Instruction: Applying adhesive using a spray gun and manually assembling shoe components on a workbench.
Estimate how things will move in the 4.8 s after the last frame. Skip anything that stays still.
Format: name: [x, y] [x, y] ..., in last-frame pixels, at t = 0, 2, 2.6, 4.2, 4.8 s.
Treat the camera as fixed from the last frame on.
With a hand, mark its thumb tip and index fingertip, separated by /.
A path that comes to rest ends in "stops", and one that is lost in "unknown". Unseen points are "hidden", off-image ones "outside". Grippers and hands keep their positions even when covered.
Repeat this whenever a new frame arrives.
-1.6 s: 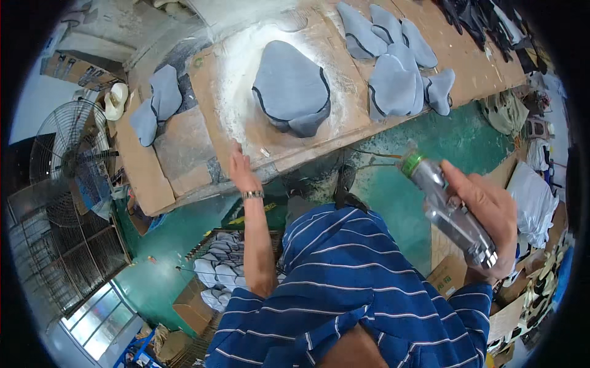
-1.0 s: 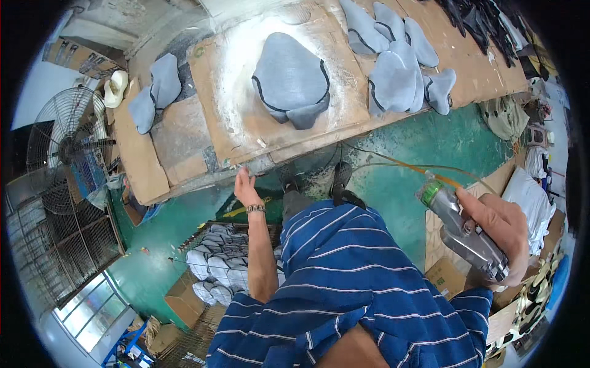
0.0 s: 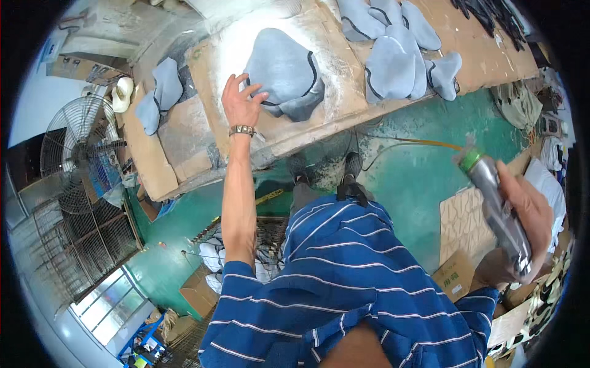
metal spray gun with green collar: [496, 210] [302, 193] [424, 213] [198, 307] [292, 336]
grey fabric shoe upper with black trim: [281, 67] [136, 126] stops
left hand: [264, 95]/[258, 87] [141, 162]/[138, 160] [247, 204]/[246, 200] [261, 210]/[262, 206] [255, 181]/[253, 177]
right hand: [489, 218]/[499, 164] [307, 218]/[299, 153] [404, 278]/[439, 165] [206, 311]/[175, 268] [304, 334]/[281, 315]

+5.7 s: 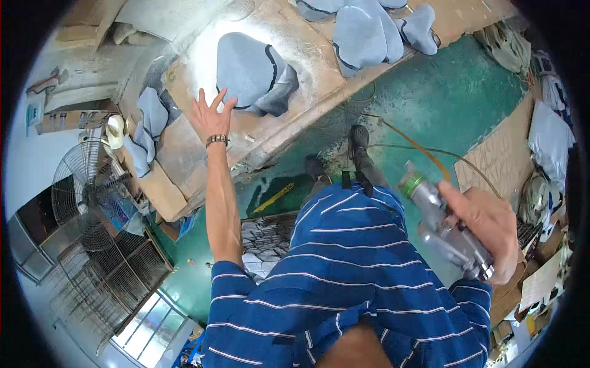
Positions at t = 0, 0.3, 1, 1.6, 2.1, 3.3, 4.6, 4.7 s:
metal spray gun with green collar: [446, 226] [468, 189] [450, 119] [442, 164] [429, 189] [464, 207] [364, 207] [365, 211]
grey fabric shoe upper with black trim: [246, 70] [246, 70] [246, 70] [246, 70] [246, 70] [234, 64] [175, 163] [178, 160]
left hand: [235, 100]/[224, 90] [237, 104]/[224, 93] [202, 91]/[198, 87] [234, 175]/[238, 169] [233, 164]/[232, 160] [215, 83]/[209, 80] [186, 185]/[178, 179] [177, 192]/[169, 190]
right hand: [442, 230]/[452, 176] [459, 198]/[467, 140] [449, 132]/[434, 64] [446, 197]/[436, 99] [428, 210]/[432, 93] [468, 253]/[461, 161] [369, 229]/[352, 160] [366, 231]/[352, 148]

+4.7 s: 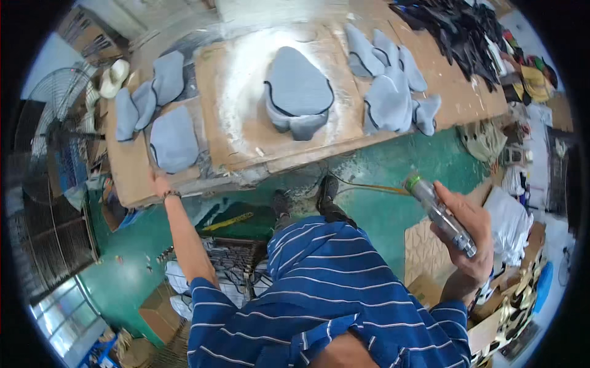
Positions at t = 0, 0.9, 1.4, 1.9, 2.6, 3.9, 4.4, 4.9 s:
metal spray gun with green collar: [441, 216] [437, 214] [334, 279] [306, 327] [411, 298] [478, 196] [467, 189] [470, 209]
left hand: [160, 169]/[152, 163] [237, 202]/[234, 195] [239, 206]/[236, 198] [244, 205]/[240, 197] [269, 93]/[267, 83] [278, 110]/[273, 96] [244, 135]/[239, 128] [252, 177]/[250, 172]
right hand: [438, 229]/[443, 180] [426, 230]/[443, 172] [326, 288]/[340, 230] [314, 328]/[301, 294] [410, 301]/[421, 266] [472, 202]/[479, 166] [460, 197]/[466, 153] [472, 219]/[473, 173]

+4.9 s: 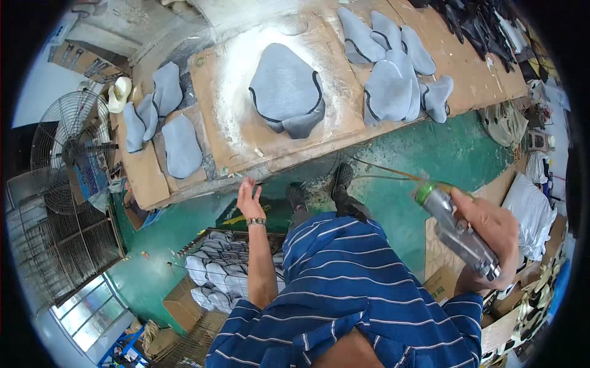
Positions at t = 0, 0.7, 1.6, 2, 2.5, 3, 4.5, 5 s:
metal spray gun with green collar: [456, 230] [458, 250] [450, 198] [383, 204] [302, 208] [355, 220] [291, 269] [224, 326]
grey fabric shoe upper with black trim: [285, 83] [285, 83] [242, 85] [156, 145] [149, 179] [160, 181] stops
left hand: [245, 182]/[246, 177] [247, 125]/[242, 117] [205, 91]/[199, 85] [134, 153]/[131, 149] [141, 194]/[138, 191] [158, 197]/[152, 192] [245, 208]/[245, 202] [252, 210]/[255, 205]
right hand: [459, 243]/[462, 183] [456, 254]/[457, 216] [450, 217]/[447, 170] [385, 220]/[372, 174] [308, 227]/[290, 182] [356, 235]/[346, 185] [285, 282]/[295, 213] [239, 328]/[207, 295]

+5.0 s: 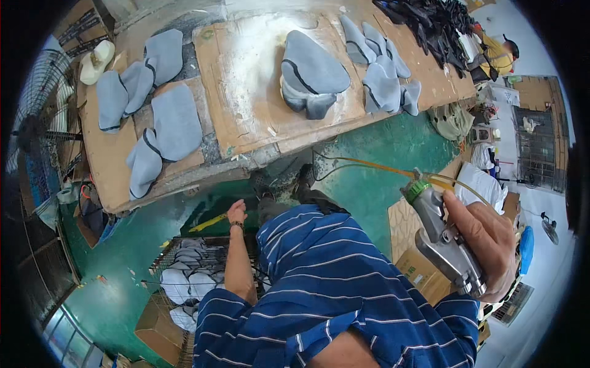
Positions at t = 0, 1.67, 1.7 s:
metal spray gun with green collar: [444, 237] [480, 173] [481, 169]
left hand: [241, 204]/[243, 199] [285, 87]/[279, 76] [286, 88]/[280, 76]
right hand: [433, 249]/[455, 187] [476, 178]/[480, 151] [476, 176]/[481, 148]

